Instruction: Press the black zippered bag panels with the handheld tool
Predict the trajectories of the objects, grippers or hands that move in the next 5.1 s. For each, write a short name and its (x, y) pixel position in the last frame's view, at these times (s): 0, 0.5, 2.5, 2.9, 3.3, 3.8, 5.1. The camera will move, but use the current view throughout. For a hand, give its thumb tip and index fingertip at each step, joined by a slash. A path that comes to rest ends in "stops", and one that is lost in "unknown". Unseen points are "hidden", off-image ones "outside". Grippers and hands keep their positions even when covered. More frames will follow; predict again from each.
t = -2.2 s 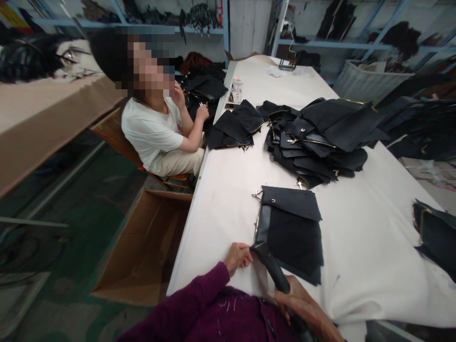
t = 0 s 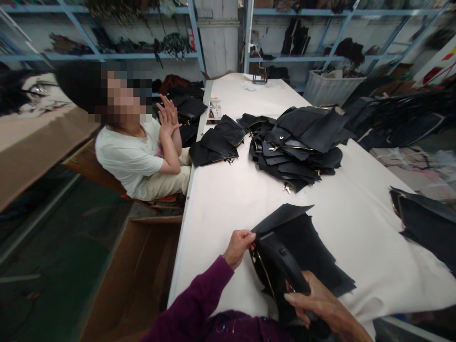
black handheld tool: (291, 271) hidden hidden (312, 295) (323, 301) (303, 298) outside
black zippered bag panel: (298, 255) (300, 262) (263, 244) (263, 242) (264, 243) (266, 245) (270, 238)
left hand: (258, 235)/(257, 244) (254, 241)/(250, 248) (261, 268)/(272, 262) (262, 275)/(273, 269) (261, 276)/(273, 269) (262, 260)/(261, 263) (268, 275)/(278, 262)

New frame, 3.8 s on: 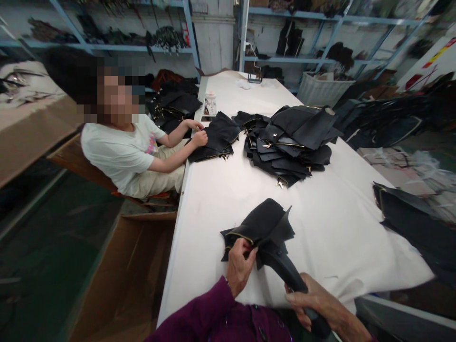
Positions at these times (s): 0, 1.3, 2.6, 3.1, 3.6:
black handheld tool: (292, 279) (332, 326) (318, 315) (307, 301) (312, 304)
black zippered bag panel: (259, 234) (263, 230) (269, 224) (273, 230) (272, 232)
left hand: (255, 248)/(254, 251) (261, 264)/(270, 252) (258, 239)/(259, 243) (259, 244)/(259, 252) (258, 244)/(258, 252)
right hand: (289, 296)/(291, 291) (324, 336)/outside (313, 337)/outside (300, 320)/(302, 325) (307, 324)/(312, 335)

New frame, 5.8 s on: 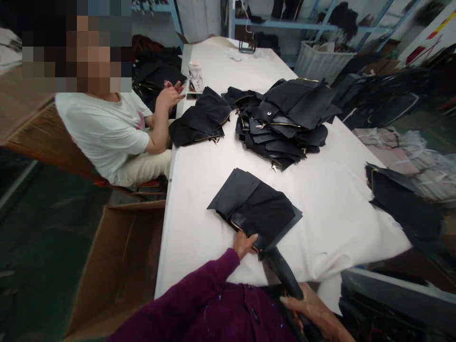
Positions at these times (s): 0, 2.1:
black zippered bag panel: (255, 209) (265, 225)
left hand: (259, 235)/(256, 228) (233, 219)/(236, 220)

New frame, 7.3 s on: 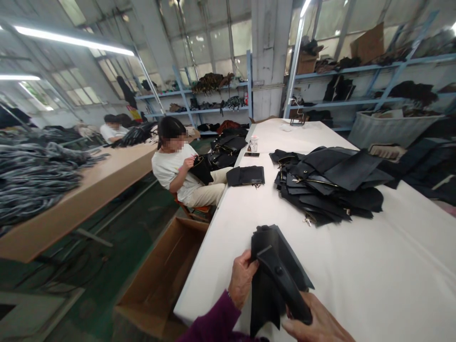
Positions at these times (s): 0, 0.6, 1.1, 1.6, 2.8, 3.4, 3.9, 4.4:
black handheld tool: (290, 290) (300, 279) (284, 277) (271, 276) (271, 267) (298, 300) (328, 336) (321, 307)
black zippered bag panel: (274, 274) (272, 276) (262, 264) (259, 265) (256, 261) (258, 267) (259, 264) (259, 260)
left hand: (262, 258)/(265, 250) (261, 261)/(265, 257) (233, 244)/(235, 241) (246, 274)/(252, 263) (246, 278)/(251, 261) (271, 247)/(270, 236) (268, 257)/(274, 250) (247, 286)/(254, 273)
right hand: (285, 321)/(288, 321) (293, 304)/(301, 309) unknown

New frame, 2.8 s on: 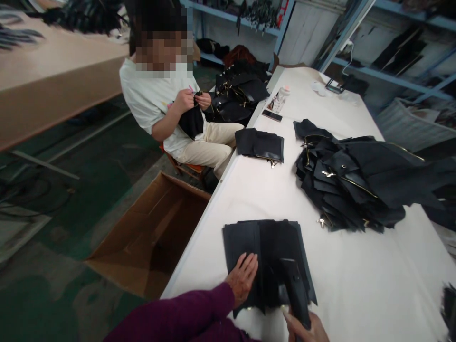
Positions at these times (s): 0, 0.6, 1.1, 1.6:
black handheld tool: (297, 295) (320, 335) outside (333, 333)
left hand: (251, 279)/(260, 262) (287, 253)/(289, 240) (282, 264)/(288, 255) (253, 290)/(264, 280)

